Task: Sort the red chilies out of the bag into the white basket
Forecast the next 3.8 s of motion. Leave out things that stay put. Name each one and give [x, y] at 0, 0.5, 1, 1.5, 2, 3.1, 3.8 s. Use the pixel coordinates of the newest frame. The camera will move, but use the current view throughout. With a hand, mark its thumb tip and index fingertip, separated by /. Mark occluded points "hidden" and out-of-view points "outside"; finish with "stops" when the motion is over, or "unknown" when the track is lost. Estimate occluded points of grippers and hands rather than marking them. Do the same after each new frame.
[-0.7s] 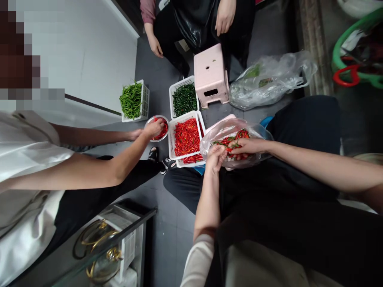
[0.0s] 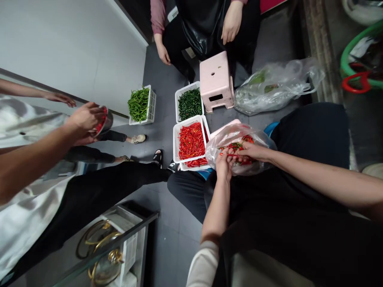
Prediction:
handful of red chilies: [226, 158] [231, 159] [228, 164] [230, 167] [224, 160] [226, 156] [228, 158]
left hand: [227, 151]/[229, 149] [242, 155]/[239, 157] [232, 153]/[229, 155] [233, 154]/[229, 157] [221, 152]/[223, 151] [229, 154]/[226, 150] [232, 156]/[231, 150]
right hand: [234, 155]/[233, 153] [236, 162]/[231, 147] [234, 156]/[234, 157] [234, 156]/[236, 155] [236, 150]/[233, 150] [229, 155]/[233, 156] [232, 165]/[238, 166]

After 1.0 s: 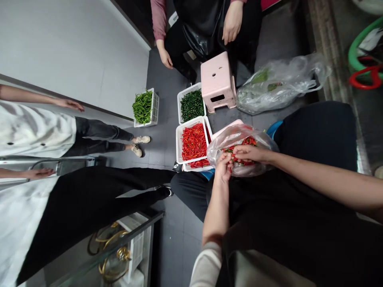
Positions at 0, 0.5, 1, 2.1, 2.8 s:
left hand: [232, 153]/[230, 156] [234, 154]/[230, 157] [223, 152]/[224, 152] [231, 154]/[228, 151] [233, 156]/[233, 150]
right hand: [234, 157]/[235, 158] [234, 156]/[237, 155] [237, 151]/[234, 151] [230, 156]/[234, 157] [233, 166]/[240, 166]

